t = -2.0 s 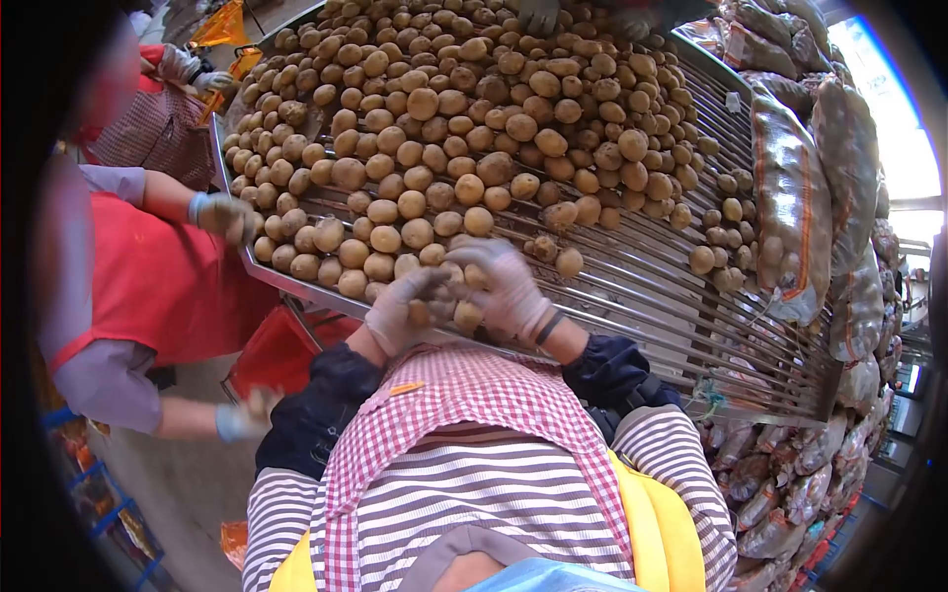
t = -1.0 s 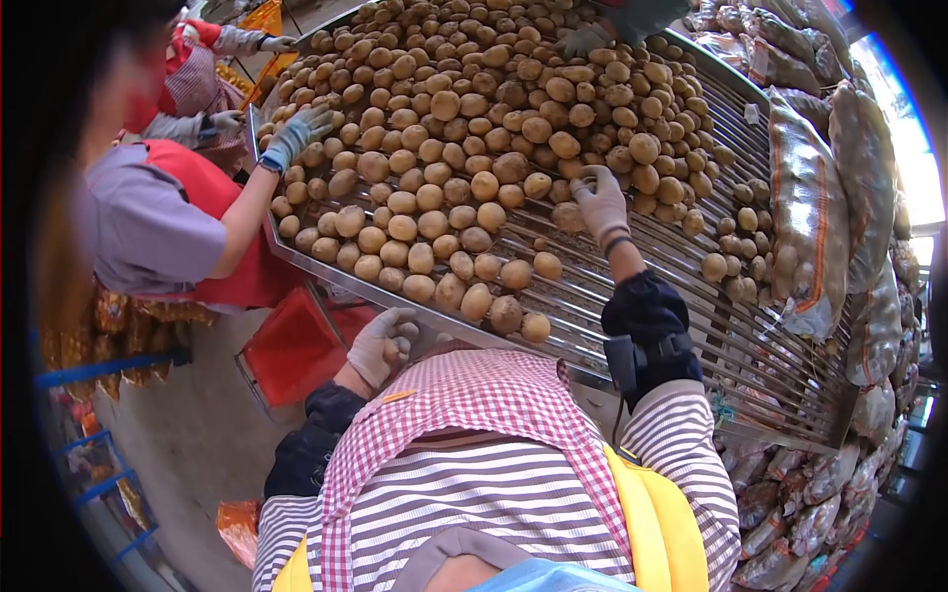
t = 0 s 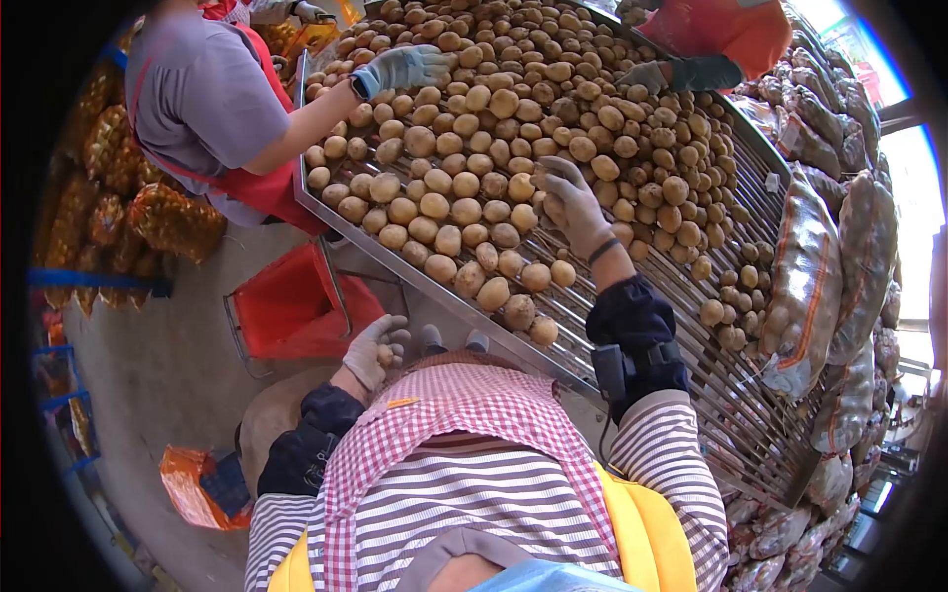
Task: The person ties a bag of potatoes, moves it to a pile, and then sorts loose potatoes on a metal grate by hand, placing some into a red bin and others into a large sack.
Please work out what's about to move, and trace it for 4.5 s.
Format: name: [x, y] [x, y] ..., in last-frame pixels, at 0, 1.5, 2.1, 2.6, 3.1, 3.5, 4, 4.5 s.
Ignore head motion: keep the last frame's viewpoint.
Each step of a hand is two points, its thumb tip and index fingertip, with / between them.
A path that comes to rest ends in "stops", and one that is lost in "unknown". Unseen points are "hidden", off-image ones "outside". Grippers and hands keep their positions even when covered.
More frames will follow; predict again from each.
small pale potato: [385, 355] [372, 380] [347, 384] [275, 300] hidden hidden hidden hidden
handful of blemished potatoes: [551, 201] [441, 224] [288, 497] hidden hidden hidden hidden hidden
left hand: [387, 315]/[400, 320] [361, 345]/[374, 347] [329, 380]/[341, 372] [273, 311]/[290, 305] [406, 230]/[384, 200] [409, 215]/[394, 182] [399, 208]/[384, 182] [398, 209]/[385, 187]
right hand: [545, 178]/[540, 161] [426, 242]/[411, 212] [265, 319]/[262, 299] [434, 286]/[434, 272] [541, 350]/[560, 287] [497, 242]/[510, 196] [528, 118]/[537, 100] [511, 162]/[511, 152]

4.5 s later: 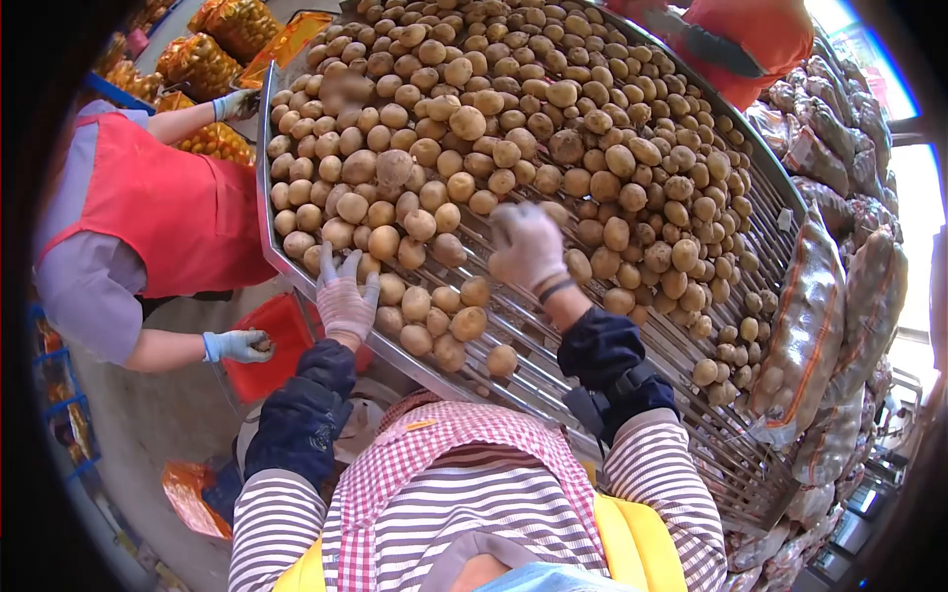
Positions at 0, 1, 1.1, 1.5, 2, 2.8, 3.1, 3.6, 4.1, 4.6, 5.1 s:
handful of yellow potatoes: hidden hidden [504, 240] [508, 256] [475, 305] [390, 358] [284, 362] [337, 428] hidden hidden hidden
left hand: [373, 277]/[358, 250] [495, 222]/[507, 214] [493, 224]/[507, 221] [493, 228]/[520, 236] [455, 257]/[493, 283] [351, 321]/[397, 332] [260, 373]/[288, 356] [325, 410]/[328, 410] [281, 419]/[268, 412] [564, 238]/[574, 211] [566, 224]/[590, 201]
right hand: [500, 225]/[501, 213] [530, 266]/[528, 251] [527, 264]/[525, 249] [518, 266]/[533, 236] [545, 248]/[544, 228] [568, 274]/[574, 256] [573, 251]/[581, 240] [391, 385]/[379, 361] [638, 225]/[638, 219] [609, 246]/[610, 242] [606, 264]/[608, 252]

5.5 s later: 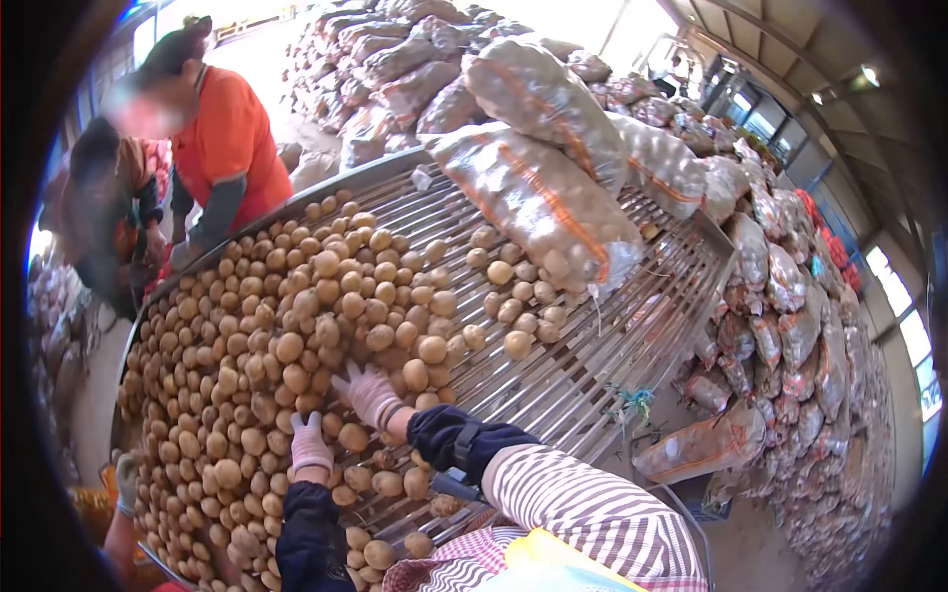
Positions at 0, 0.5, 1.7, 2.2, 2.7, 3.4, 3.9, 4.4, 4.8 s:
handful of round tan potatoes: hidden hidden [392, 574] [417, 579] [400, 584] outside outside outside hidden
dark rotten potato: hidden hidden hidden hidden hidden [392, 521] outside hidden hidden
left hand: [329, 446]/[318, 414] [351, 446]/[328, 420] [349, 561]/[378, 546] [373, 565]/[403, 551] [359, 575]/[377, 545] outside/[398, 579] outside outside outside
right hand: [353, 396]/[339, 380] [351, 420]/[335, 411] [324, 429]/[321, 400] [323, 425]/[320, 400] [339, 469]/[338, 452] [399, 518]/[383, 514] outside [425, 581]/[407, 585] [429, 492]/[410, 486]

